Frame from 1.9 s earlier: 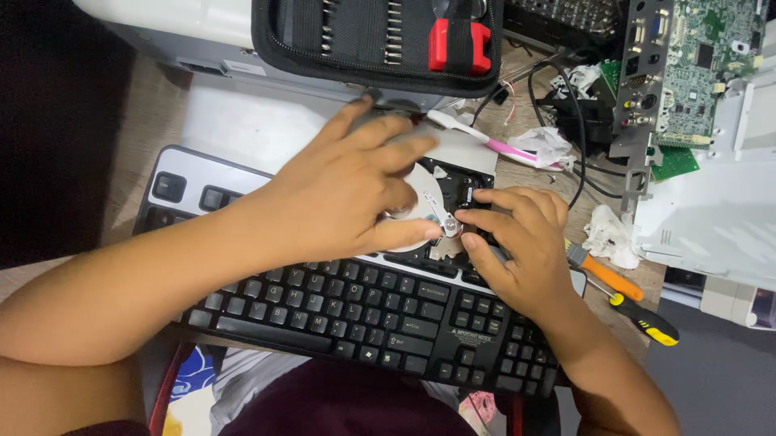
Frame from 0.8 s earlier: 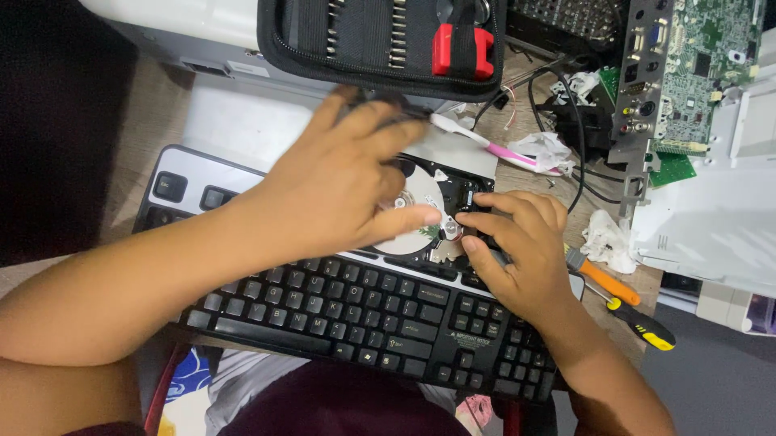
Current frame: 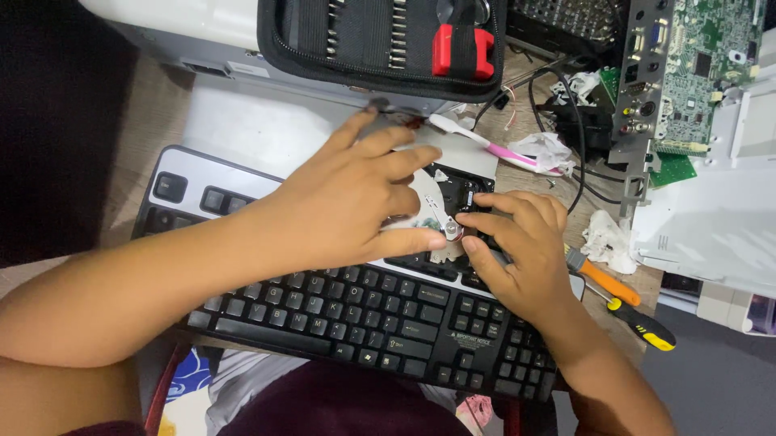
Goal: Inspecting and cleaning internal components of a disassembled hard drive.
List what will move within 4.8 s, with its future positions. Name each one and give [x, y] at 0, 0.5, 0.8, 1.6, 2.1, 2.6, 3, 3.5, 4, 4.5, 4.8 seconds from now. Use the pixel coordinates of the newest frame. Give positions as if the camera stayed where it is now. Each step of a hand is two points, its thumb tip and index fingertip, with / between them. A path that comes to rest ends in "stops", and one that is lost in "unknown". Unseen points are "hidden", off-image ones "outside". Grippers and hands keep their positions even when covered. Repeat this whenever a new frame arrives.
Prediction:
left hand: [437, 246]/[396, 216] [435, 225]/[396, 193] [437, 246]/[391, 221] [435, 225]/[383, 192] [440, 228]/[386, 187] [438, 229]/[391, 187] [436, 232]/[393, 188] [408, 245]/[391, 210] [418, 253]/[396, 188] [415, 233]/[386, 179] [418, 239]/[395, 188]

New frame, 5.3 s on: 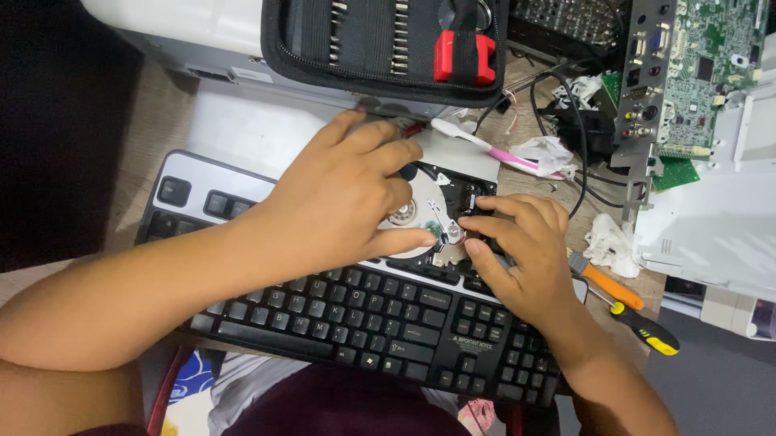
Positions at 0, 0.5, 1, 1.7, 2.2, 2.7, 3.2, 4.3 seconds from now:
left hand: [429, 240]/[397, 195] [444, 247]/[403, 191] [445, 246]/[391, 196] [444, 241]/[392, 200] [445, 242]/[405, 192] [443, 240]/[414, 184] [439, 237]/[398, 193] [428, 215]/[394, 193]

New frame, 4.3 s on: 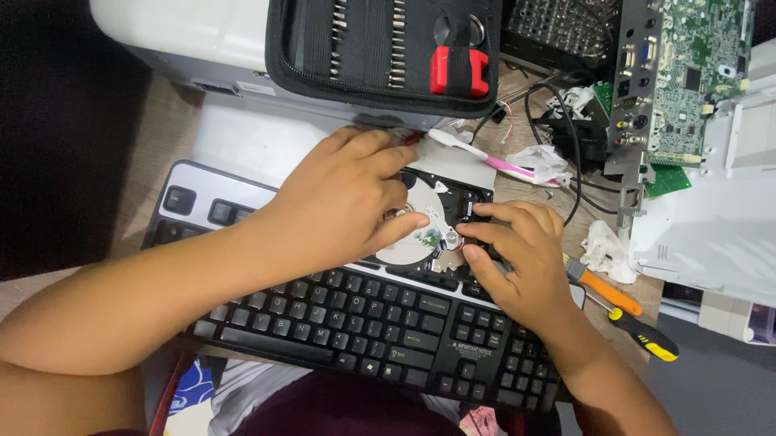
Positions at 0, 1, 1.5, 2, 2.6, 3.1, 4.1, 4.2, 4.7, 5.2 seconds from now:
left hand: [425, 221]/[392, 200] [432, 226]/[387, 201] [434, 246]/[397, 211] [438, 256]/[397, 229] [443, 224]/[459, 134] [443, 225]/[459, 135] [368, 271]/[381, 133] [367, 274]/[373, 141] [378, 275]/[379, 142] [378, 264]/[372, 146]
right hand: [466, 253]/[463, 231] [466, 252]/[463, 229] [465, 252]/[463, 230] [465, 254]/[463, 232] [464, 253]/[462, 231] [465, 251]/[463, 230] [430, 281]/[459, 189] [431, 284]/[459, 189] [437, 292]/[462, 200] [442, 280]/[462, 194]

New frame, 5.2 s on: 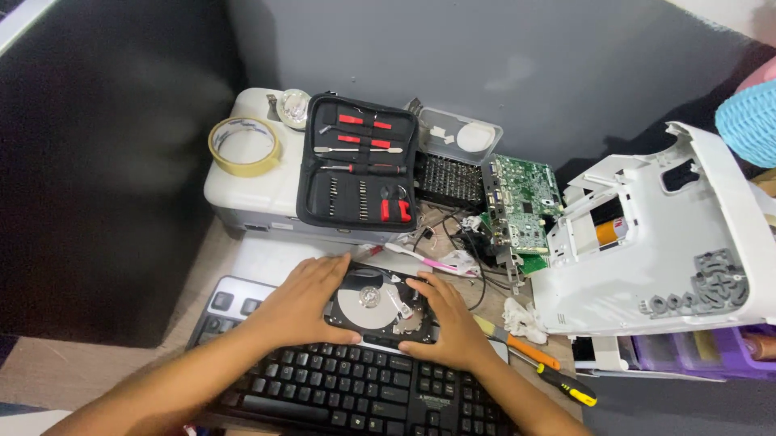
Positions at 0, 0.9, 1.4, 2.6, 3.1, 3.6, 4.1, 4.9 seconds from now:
right hand: [404, 350]/[410, 283] [401, 356]/[408, 284] [405, 350]/[412, 282] [423, 347]/[433, 272] unknown

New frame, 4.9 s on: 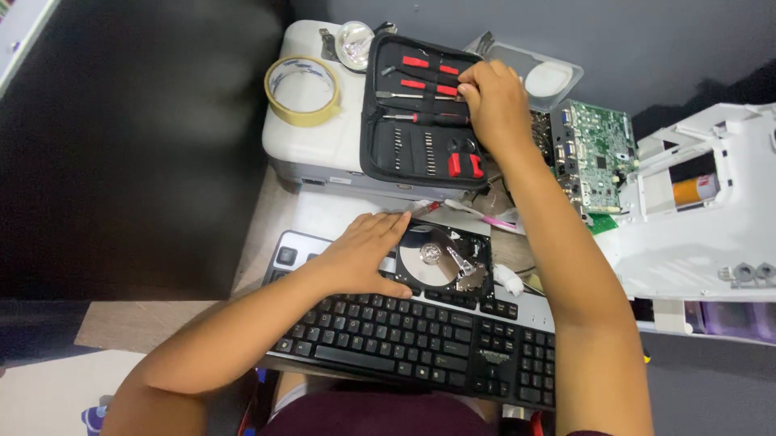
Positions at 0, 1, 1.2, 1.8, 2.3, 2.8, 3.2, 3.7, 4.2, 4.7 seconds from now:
open hard drive with silver platter: [438, 259] [466, 277] stops
black tweezers: [424, 75] [411, 87] [408, 80] [370, 81] [462, 177] [512, 255] [505, 253] [509, 256] [533, 247] [479, 241]
left hand: [405, 295]/[405, 214] [424, 258]/[414, 223] [425, 196]/[402, 129] [422, 192]/[389, 123] [419, 197]/[389, 126] [478, 273]/[468, 269] [460, 260]/[453, 275] [449, 248]/[451, 250] [429, 223]/[429, 224] [440, 237]/[439, 229]
right hand: [464, 89]/[466, 84] [401, 74]/[404, 76] [398, 69]/[403, 71] [354, 90]/[360, 86] [451, 185]/[450, 176] [478, 267]/[483, 260] [515, 260]/[510, 223] [527, 253]/[497, 252] [522, 237]/[507, 241] [480, 257]/[485, 248]

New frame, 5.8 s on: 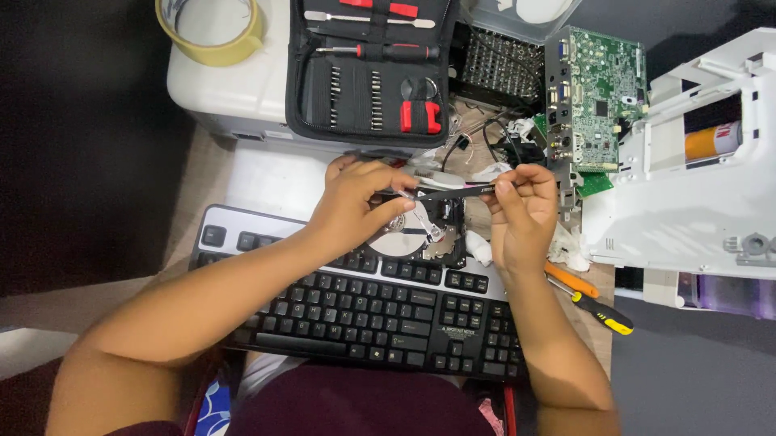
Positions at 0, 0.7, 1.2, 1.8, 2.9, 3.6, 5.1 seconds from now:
black tweezers: [461, 190] [454, 190] [464, 203] [500, 178] [482, 175] [497, 170] [487, 177]
left hand: [413, 204]/[413, 187] [411, 195]/[406, 200] [418, 203]/[407, 216] [394, 166]/[397, 173] [381, 147]/[389, 163] [383, 149]/[390, 165] [386, 152]/[391, 168]
right hand: [504, 182]/[524, 169] [472, 197]/[469, 187] [470, 203]/[452, 188] [515, 176]/[490, 165] [487, 166]/[470, 176] [493, 165]/[475, 172] [477, 175]/[462, 184]

